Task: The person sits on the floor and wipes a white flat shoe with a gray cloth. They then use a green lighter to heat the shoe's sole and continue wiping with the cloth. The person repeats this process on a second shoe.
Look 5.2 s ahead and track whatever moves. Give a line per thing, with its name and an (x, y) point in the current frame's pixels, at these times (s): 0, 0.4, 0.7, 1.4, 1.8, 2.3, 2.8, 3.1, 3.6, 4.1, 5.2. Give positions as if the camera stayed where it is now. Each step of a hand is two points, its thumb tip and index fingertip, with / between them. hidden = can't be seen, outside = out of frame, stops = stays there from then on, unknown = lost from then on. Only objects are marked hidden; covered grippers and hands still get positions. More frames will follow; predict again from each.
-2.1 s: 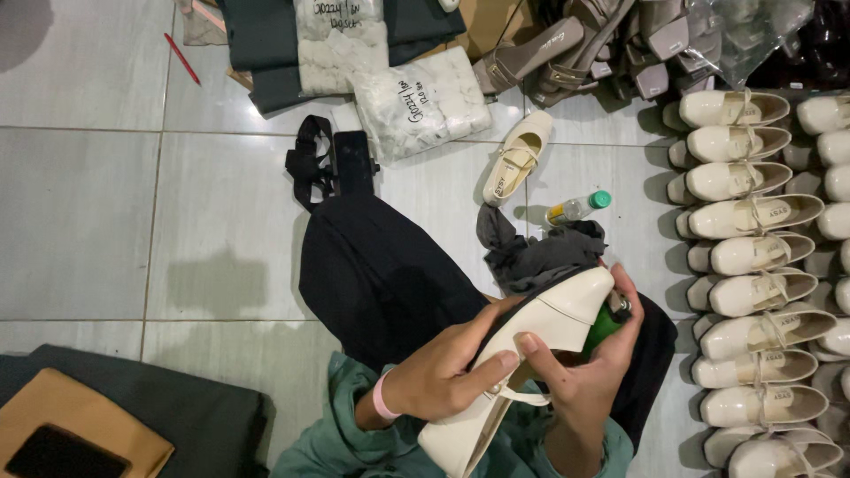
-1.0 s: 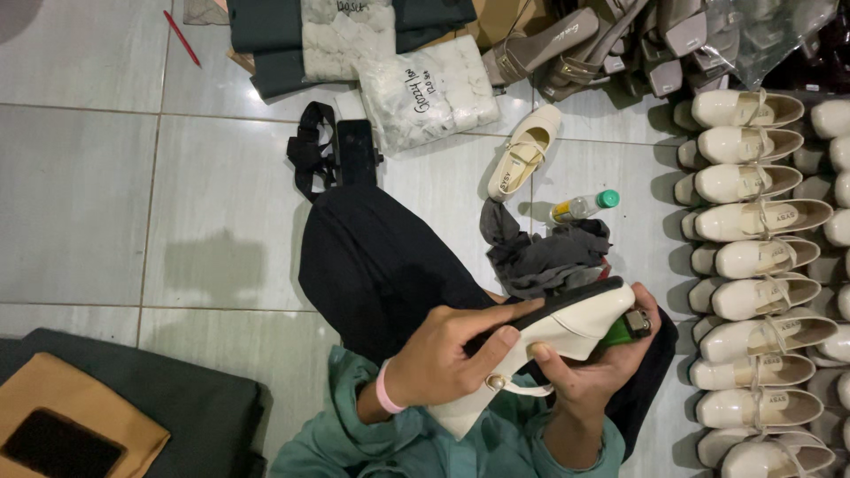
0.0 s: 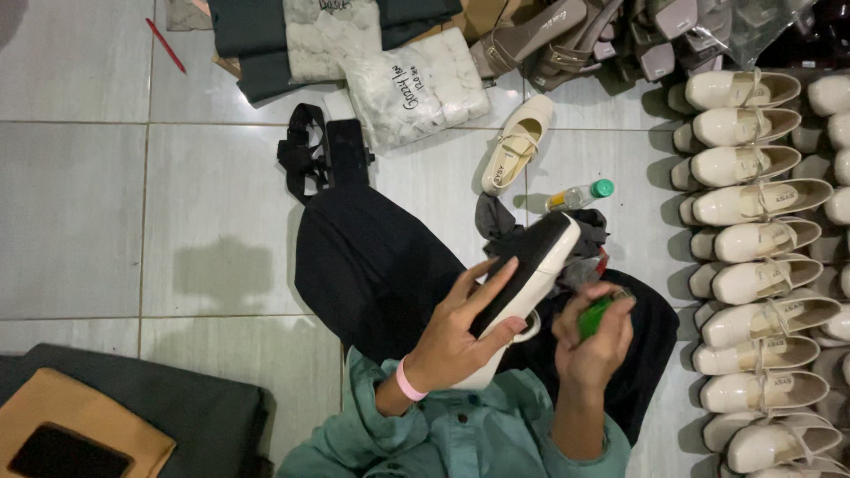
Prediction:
white flat shoe with strap: (518, 292) (513, 251) (519, 255) (518, 255) (523, 257) (515, 297) (537, 316) (529, 337) (538, 351) (540, 371) (532, 375)
green lighter: (599, 312) (530, 333) (521, 325) (520, 321) (513, 332) (569, 316) (571, 338) (559, 335) (566, 337) (557, 348) (546, 349)
left hand: (520, 326)/(511, 264) (509, 317)/(501, 247) (519, 320)/(509, 256) (523, 328)/(510, 259) (527, 346)/(519, 267) (494, 287)/(506, 251) (519, 322)/(521, 257) (522, 335)/(538, 271) (528, 371)/(514, 255) (538, 382)/(518, 261) (527, 386)/(527, 260)
right hand: (633, 301)/(594, 292) (558, 305)/(512, 325) (530, 299)/(513, 337) (533, 299)/(522, 334) (516, 303)/(512, 346) (524, 309)/(544, 286) (532, 337)/(521, 321) (536, 341)/(521, 323) (524, 351)/(524, 331) (516, 373)/(513, 355) (511, 381)/(508, 366)

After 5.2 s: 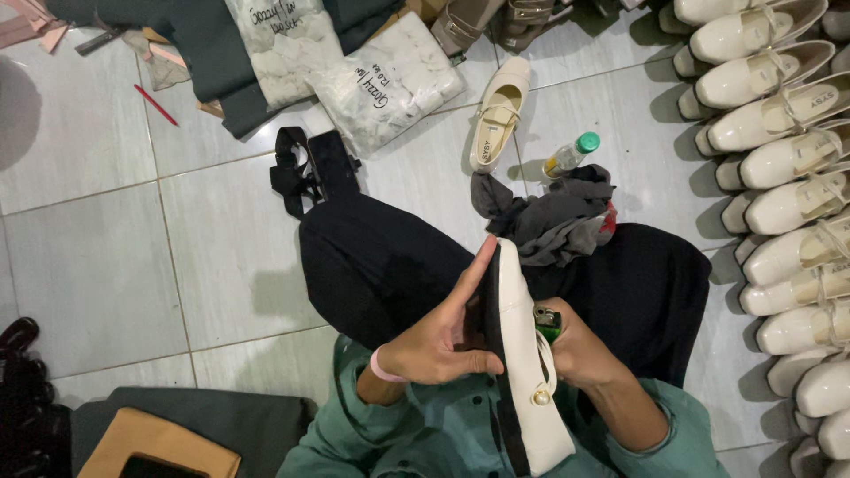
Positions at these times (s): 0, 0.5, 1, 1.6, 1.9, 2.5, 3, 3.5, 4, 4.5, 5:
white flat shoe with strap: (523, 356) (524, 359) (520, 354) (526, 352) (521, 313) (514, 317) (512, 317) (509, 317) (513, 321) (506, 319) (494, 289)
green lighter: (547, 324) (545, 329) (545, 319) (551, 330) (558, 286) (568, 304) (568, 315) (566, 315) (568, 331) (561, 328) (585, 328)
left hand: (504, 370)/(492, 240) (513, 377)/(479, 255) (502, 343)/(488, 237) (513, 369)/(482, 252) (503, 316)/(487, 234) (497, 326)/(499, 250) (486, 329)/(501, 250) (482, 316)/(497, 251) (487, 328)/(500, 260) (469, 304)/(490, 262) (492, 314)/(463, 243)
right hand: (514, 362)/(509, 347) (519, 371)/(509, 342) (513, 345)/(509, 336) (519, 372)/(519, 360) (522, 308)/(515, 286) (525, 309)/(522, 300) (520, 318)/(528, 313) (519, 312)/(526, 313) (518, 319)/(525, 322) (513, 321)/(523, 319) (591, 305)/(562, 296)

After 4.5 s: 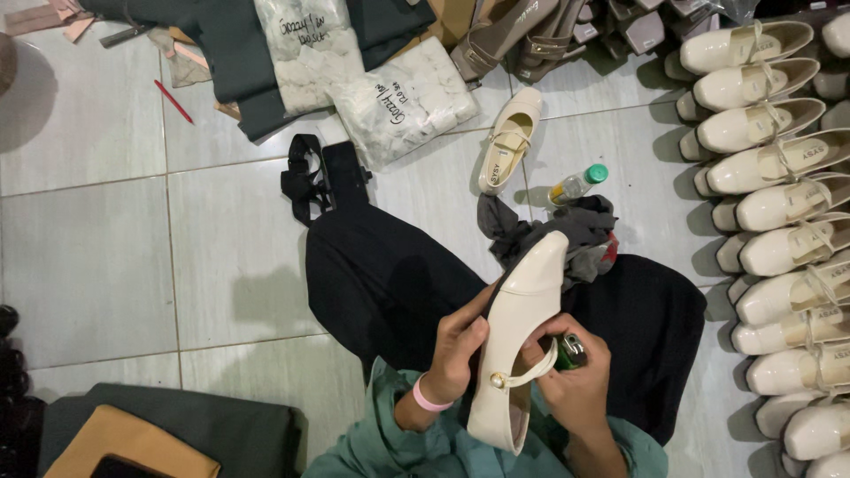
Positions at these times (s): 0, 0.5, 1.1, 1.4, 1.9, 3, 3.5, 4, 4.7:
white flat shoe with strap: (517, 339) (509, 306) (505, 285) (503, 276) (502, 268) (512, 335) (532, 354) (541, 372) (551, 371)
green lighter: (570, 351) (593, 351) (538, 345) (532, 342) (524, 333) hidden hidden hidden hidden
left hand: (482, 320)/(502, 281) (506, 331)/(481, 260) (507, 341)/(508, 284) (503, 332)/(511, 282) (499, 326)/(510, 281) (493, 315)/(502, 266) (502, 344)/(513, 276) (521, 348)/(508, 278) (521, 364)/(522, 272)
right hand: (522, 341)/(532, 339) (600, 329)/(571, 319) (538, 313)/(542, 367) (531, 313)/(543, 358) (526, 308)/(531, 350) (500, 369)/(500, 336) (531, 395)/(521, 363) (533, 400)/(527, 377) (534, 404)/(533, 370)

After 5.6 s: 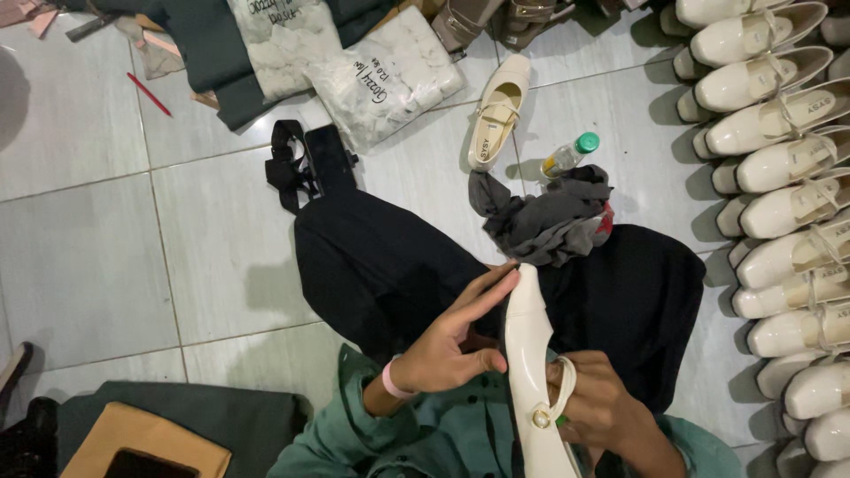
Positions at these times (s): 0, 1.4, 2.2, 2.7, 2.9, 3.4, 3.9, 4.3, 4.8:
white flat shoe with strap: (535, 372) (489, 303) (455, 321) (459, 320) (456, 312) (451, 294) (465, 275) (491, 258) (466, 276)
green lighter: (563, 420) hidden (537, 360) (538, 355) (537, 353) (540, 357) (531, 351) (529, 258) (502, 327)
left hand: (505, 366)/(516, 274) (477, 291)/(473, 252) (425, 258)/(495, 251) (425, 265)/(484, 274) (425, 253)/(486, 256) (418, 234)/(486, 223) (424, 232)/(468, 224) (485, 258)/(463, 207) (438, 266)/(437, 212)
right hand: (524, 419)/(533, 388) (500, 347)/(487, 326) (492, 345)/(506, 318) (495, 341)/(507, 317) (501, 336)/(508, 315) (501, 342)/(510, 315) (487, 350)/(505, 302) (498, 247)/(531, 197) (457, 299)/(476, 273)

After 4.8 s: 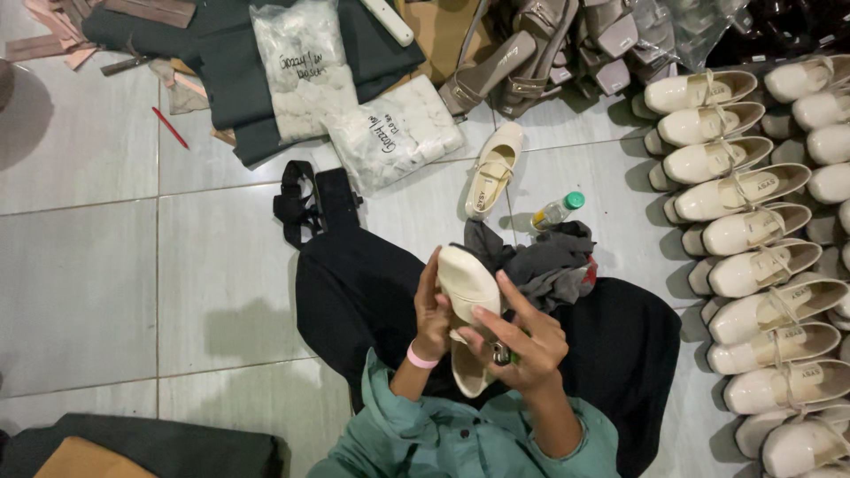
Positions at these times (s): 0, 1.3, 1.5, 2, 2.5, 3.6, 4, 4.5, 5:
white flat shoe with strap: (469, 308) (486, 310) (498, 305) (509, 305) (516, 298) (517, 306) (515, 304) (477, 264) (460, 172)
green lighter: (503, 355) (528, 303) hidden hidden hidden hidden hidden hidden (528, 274)
left hand: (442, 299)/(441, 251) (463, 288)/(455, 242) (473, 294)/(468, 248) (477, 306)/(480, 254) (481, 303)/(480, 251) (488, 264)/(490, 251) (510, 313)/(483, 255) (458, 296)/(453, 271) (447, 187)/(440, 174)
right hand: (461, 328)/(482, 303) (505, 295)/(515, 261) (534, 268)/(507, 263) (540, 264)/(506, 261) (526, 262)/(500, 259) (524, 292)/(497, 276) (529, 296)/(505, 252) (524, 258)/(506, 250) (513, 265)/(514, 258)

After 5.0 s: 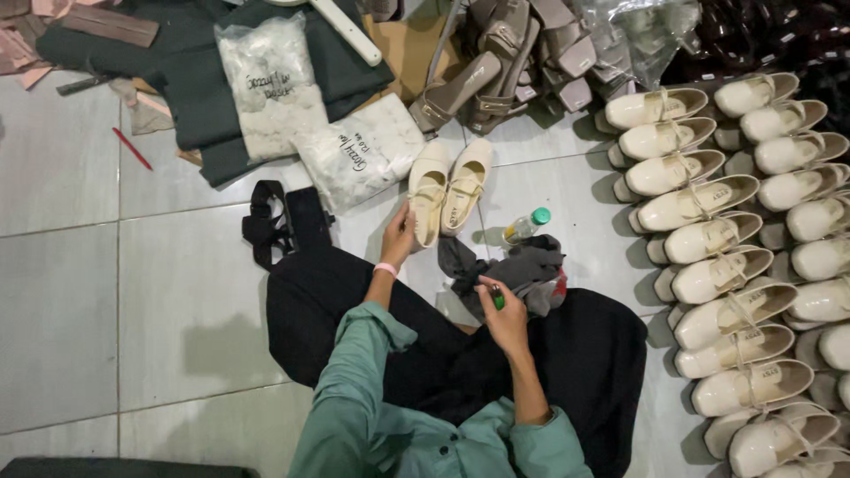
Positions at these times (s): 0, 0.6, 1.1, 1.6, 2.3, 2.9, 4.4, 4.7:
white flat shoe with strap: (426, 193) (404, 193) (404, 193) (404, 193) (407, 211) (403, 227) (422, 239) (422, 239)
white flat shoe with strap: (466, 186) (466, 186) (493, 219) (458, 288) (539, 339) (486, 212) (470, 195) (470, 195)
green lighter: (497, 296) (518, 298) (582, 305) (630, 319) (577, 352) (511, 177) (643, 370) (643, 370)
white flat shoe with strap: hidden hidden hidden hidden hidden hidden (569, 314) (393, 327)
left hand: (413, 210)/(407, 196) (446, 256)/(444, 224) (446, 266)/(448, 254) (422, 300)/(434, 292) (444, 283)/(430, 238) (416, 273)/(396, 272) (479, 357)/(469, 295) (352, 305)/(376, 287)
right hand: (482, 288)/(482, 280) (500, 292)/(502, 280) (554, 291)/(550, 286) (592, 298)/(598, 289) (550, 359)/(556, 317) (512, 193)/(481, 166) (574, 332)/(570, 324) (488, 303)/(483, 293)

